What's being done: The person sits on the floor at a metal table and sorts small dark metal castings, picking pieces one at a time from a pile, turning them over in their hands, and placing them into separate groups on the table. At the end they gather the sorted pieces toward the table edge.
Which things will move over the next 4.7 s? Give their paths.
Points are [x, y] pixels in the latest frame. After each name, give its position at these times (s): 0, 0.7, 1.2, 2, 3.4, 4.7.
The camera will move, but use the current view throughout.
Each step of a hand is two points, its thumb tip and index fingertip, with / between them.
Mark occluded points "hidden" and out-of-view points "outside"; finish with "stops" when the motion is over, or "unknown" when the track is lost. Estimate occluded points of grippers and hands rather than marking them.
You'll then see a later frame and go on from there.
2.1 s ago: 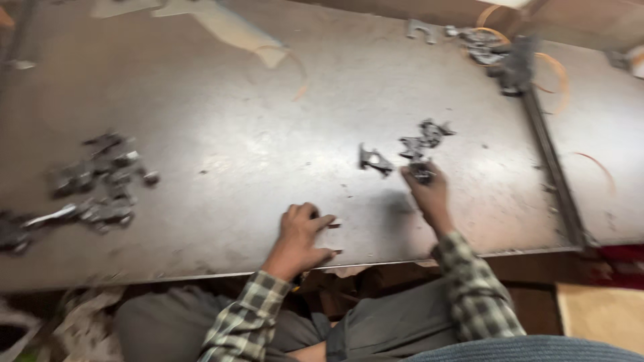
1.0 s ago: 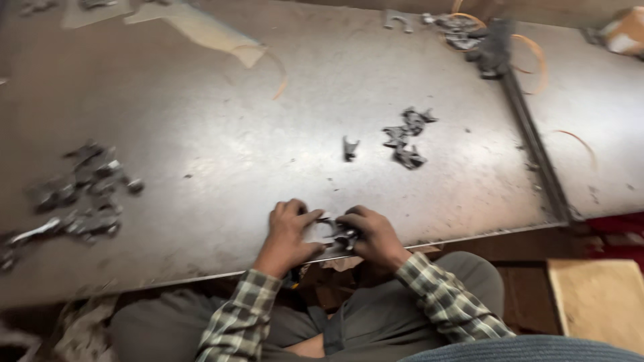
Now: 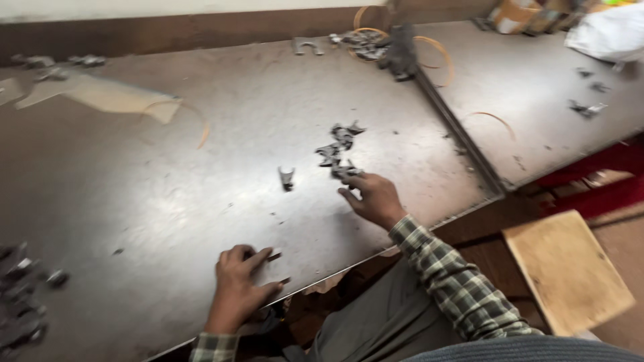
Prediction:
dark fork-shaped casting: [287, 180] [316, 227] [300, 257] hidden hidden hidden
dark fork-shaped casting: [341, 172] [341, 172] [341, 172] [342, 170] [298, 256] [308, 237]
right hand: [342, 192]/[346, 184] [321, 235]/[319, 218] [308, 260]/[301, 246] [341, 182]/[343, 166] [306, 261]/[299, 246] [314, 242]/[307, 234]

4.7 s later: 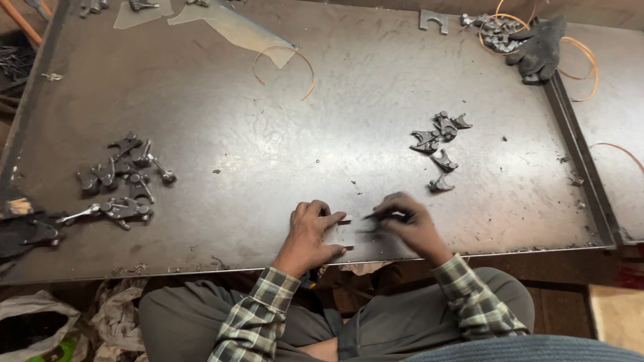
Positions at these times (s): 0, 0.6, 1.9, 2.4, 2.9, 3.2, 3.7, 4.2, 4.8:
dark fork-shaped casting: [444, 161] [431, 166] [408, 189] [401, 196] [375, 225] [358, 232] [409, 219] hidden hidden
dark fork-shaped casting: [424, 140] [424, 140] [424, 140] [424, 140] [424, 140] [424, 140] [424, 140] [424, 140] [414, 163]
right hand: [383, 223]/[379, 213] [426, 183]/[434, 168] [421, 204]/[424, 189] [397, 203]/[405, 189] [378, 230]/[375, 214] [366, 240]/[359, 223] [406, 208]/[396, 199] [439, 169]/[441, 161] [418, 167]/[423, 157]

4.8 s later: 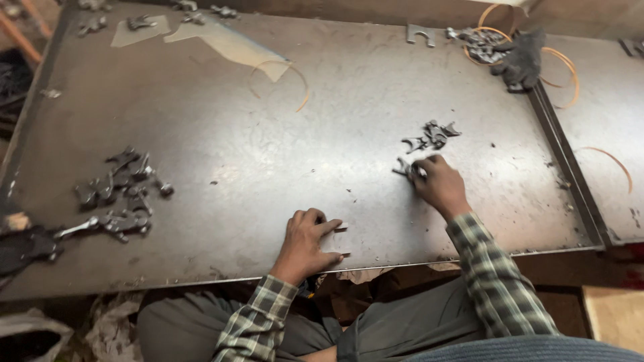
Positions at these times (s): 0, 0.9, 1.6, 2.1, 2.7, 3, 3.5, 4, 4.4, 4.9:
dark fork-shaped casting: [406, 170] [354, 235] [415, 207] hidden hidden hidden hidden hidden hidden hidden
dark fork-shaped casting: [415, 144] [415, 144] [415, 144] [415, 144] [415, 144] [415, 144] [415, 144] [410, 145] [388, 194] [368, 237]
dark fork-shaped casting: [432, 130] [432, 130] [432, 130] [432, 130] [432, 130] [432, 130] [432, 130] [413, 153] [397, 174] [398, 173]
dark fork-shaped casting: [450, 131] [450, 131] [450, 131] [450, 131] [450, 131] [450, 131] [450, 131] [435, 131] [408, 162] [408, 161]
left hand: [341, 260]/[337, 224] [341, 256]/[340, 221] [340, 257]/[337, 222] [330, 261]/[329, 223] [329, 264]/[328, 224] [325, 266]/[322, 228] [324, 264]/[323, 226] [334, 268]/[335, 228] [340, 262]/[338, 227] [344, 259]/[341, 222]
right hand: [410, 174]/[414, 164] [365, 239]/[361, 223] [426, 210]/[403, 201] [392, 291]/[385, 277] [447, 267]/[461, 265] [463, 294]/[471, 289] [506, 187]/[528, 164] [394, 145]/[404, 132] [391, 196]/[392, 175] [373, 243]/[372, 225]

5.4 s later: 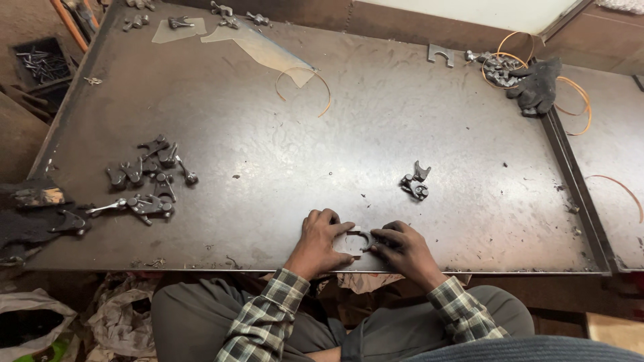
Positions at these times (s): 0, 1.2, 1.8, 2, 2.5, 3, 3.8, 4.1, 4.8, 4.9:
dark fork-shaped casting: [410, 184] [381, 225] [361, 222] [365, 222] [363, 214] [363, 214] [386, 223] [385, 231] [367, 243] [367, 242]
dark fork-shaped casting: [419, 191] [401, 230] [377, 240] [389, 236] [369, 245] [397, 237] hidden hidden hidden hidden
right hand: [374, 247]/[373, 231] [397, 238]/[402, 221] [377, 249]/[378, 233] [384, 239]/[388, 223] [374, 251]/[372, 234] [388, 238]/[386, 226] [392, 228]/[389, 217] [391, 238]/[393, 222] [374, 250]/[373, 232] [372, 251]/[373, 232]

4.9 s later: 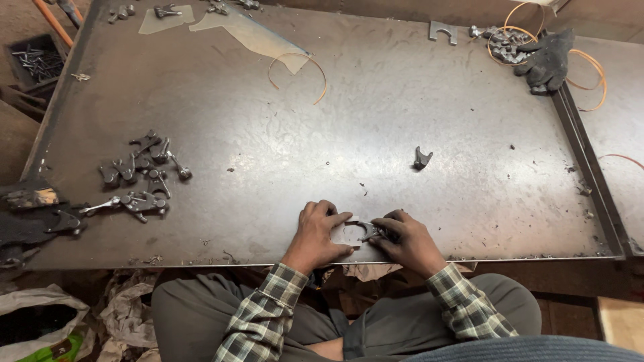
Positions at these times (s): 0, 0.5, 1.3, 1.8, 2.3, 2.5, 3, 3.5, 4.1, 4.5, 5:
U-shaped metal gauge plate: [343, 235] [341, 233] [343, 236] [342, 234] [344, 236] [344, 236] [344, 236] [344, 236] [346, 236] [352, 235] [356, 228]
dark fork-shaped casting: [369, 231] [364, 230] [370, 231] [328, 182] [184, 182] stops
dark fork-shaped casting: [422, 159] [422, 159] [422, 159] [422, 159] [427, 163] [415, 178] [393, 213] [368, 232] [366, 233] [372, 228] [375, 217]
right hand: [374, 240]/[375, 221] [368, 237]/[370, 221] [376, 238]/[378, 223] [363, 184]/[359, 171] [418, 164]/[426, 161] [427, 182]/[429, 174] [396, 222]/[397, 208] [374, 238]/[373, 222] [370, 239]/[371, 224] [374, 239]/[382, 226] [374, 222]/[380, 215]

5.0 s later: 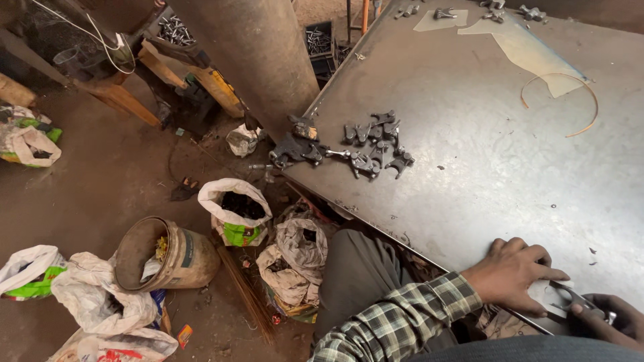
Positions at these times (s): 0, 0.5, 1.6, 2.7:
U-shaped metal gauge plate: [546, 297] [551, 296] [508, 284] [516, 272]
dark fork-shaped casting: [576, 300] [587, 300] outside hidden
left hand: [541, 318]/[564, 283] [549, 318]/[559, 273] [525, 308]/[532, 265] [477, 197]/[475, 170]
right hand: [572, 305]/[585, 302] [586, 306]/[596, 302] outside [601, 337]/[622, 300]

